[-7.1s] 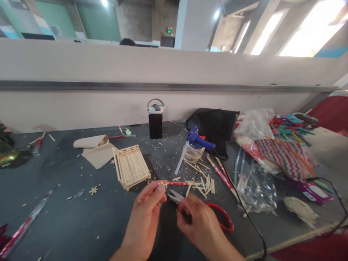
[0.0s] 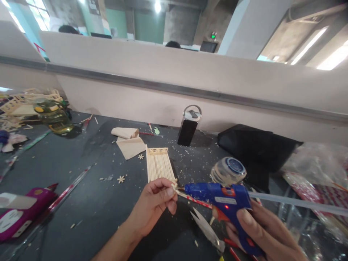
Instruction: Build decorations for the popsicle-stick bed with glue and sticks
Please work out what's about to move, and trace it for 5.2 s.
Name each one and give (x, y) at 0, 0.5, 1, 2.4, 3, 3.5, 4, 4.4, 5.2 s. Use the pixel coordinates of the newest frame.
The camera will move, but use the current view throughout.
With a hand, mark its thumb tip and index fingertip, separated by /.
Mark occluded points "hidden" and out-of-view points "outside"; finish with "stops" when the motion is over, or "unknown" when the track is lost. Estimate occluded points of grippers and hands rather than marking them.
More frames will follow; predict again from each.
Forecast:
blue hot glue gun: hidden hidden (226, 202) hidden hidden (265, 180) (238, 161) (241, 167) (234, 164)

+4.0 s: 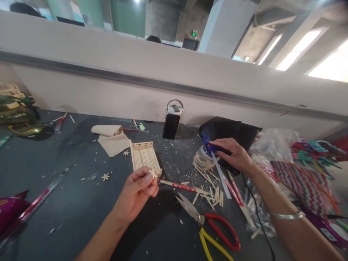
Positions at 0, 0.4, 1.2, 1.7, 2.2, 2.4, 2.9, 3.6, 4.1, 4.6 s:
small wooden stick flower: (154, 173) (155, 175) (154, 176) (155, 179) (156, 180) (156, 180) (156, 181) (157, 183) stops
left hand: (154, 176)/(154, 178) (154, 178)/(155, 178) (153, 179)/(153, 179) (154, 181)/(155, 183) (155, 182)/(155, 183) (155, 183)/(156, 183) (156, 183)/(156, 183) stops
right hand: (216, 149)/(209, 143) (221, 156)/(216, 150) (179, 213)/(176, 215) (162, 181)/(163, 181) (157, 182)/(161, 183) (157, 183)/(160, 184) (157, 184)/(161, 186) (157, 184)/(161, 185) (159, 184)/(163, 185) (161, 183)/(162, 185)

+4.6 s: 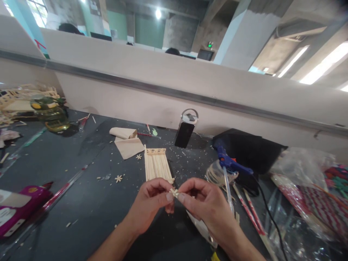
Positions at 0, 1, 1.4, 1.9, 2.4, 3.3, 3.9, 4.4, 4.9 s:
small wooden stick flower: (175, 193) (170, 184) (170, 182) (175, 176) (185, 168) (192, 166) stops
left hand: (175, 194)/(174, 196) (168, 185)/(168, 185) (170, 187)/(169, 184) (175, 181)/(175, 177) (185, 170)/(186, 171) (193, 166)/(192, 170) stops
right hand: (177, 194)/(178, 196) (180, 195)/(178, 183) (175, 189)/(173, 182) (179, 184)/(175, 173) (190, 176)/(187, 163) (193, 173)/(190, 164) (194, 174)/(192, 164) (195, 174)/(190, 166) (195, 174)/(194, 162)

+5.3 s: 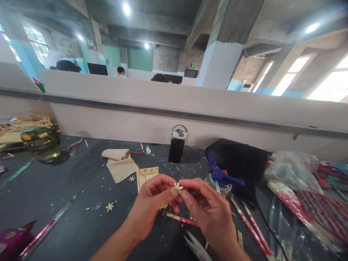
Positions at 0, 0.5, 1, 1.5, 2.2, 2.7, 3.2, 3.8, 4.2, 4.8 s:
small wooden stick flower: (178, 187) (179, 189) (178, 190) (178, 190) (176, 186) (155, 207) (152, 244) (156, 209) (148, 214) (148, 212)
left hand: (179, 189)/(178, 189) (180, 190)/(178, 193) (181, 190)/(178, 194) (181, 191)/(178, 194) (176, 185)/(175, 190) (149, 202)/(154, 210) (134, 244)/(133, 246) (139, 214)/(138, 208) (145, 217)/(144, 197) (148, 215)/(143, 190)
right hand: (183, 193)/(178, 187) (182, 194)/(177, 189) (182, 193)/(177, 193) (182, 193)/(177, 192) (181, 192)/(178, 181) (156, 205)/(157, 205) (156, 247)/(154, 243) (158, 212)/(159, 204) (151, 216)/(152, 211) (150, 214)/(150, 209)

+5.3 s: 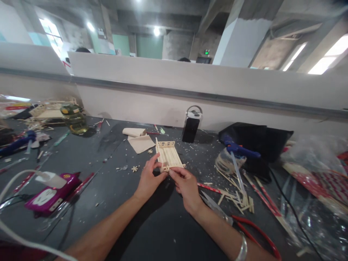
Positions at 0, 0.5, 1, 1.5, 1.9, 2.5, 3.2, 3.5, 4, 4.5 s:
small wooden stick flower: (167, 169) (166, 169) (167, 169) (166, 169) (167, 170) (167, 169) (166, 169) (167, 170) (168, 175) (179, 177)
left hand: (166, 172)/(160, 154) (166, 171)/(159, 154) (165, 172)/(160, 156) (166, 172)/(161, 156) (167, 172)/(161, 155) (166, 172)/(160, 156) (166, 172)/(160, 155) (165, 173)/(161, 156) (156, 171)/(158, 171) (180, 177)/(178, 180)
right hand: (170, 170)/(169, 170) (169, 170)/(169, 170) (170, 169)/(169, 169) (170, 169)/(169, 170) (170, 169)/(169, 170) (169, 168)/(169, 170) (171, 168)/(169, 170) (170, 169)/(169, 171) (171, 173)/(172, 177) (180, 176)/(180, 179)

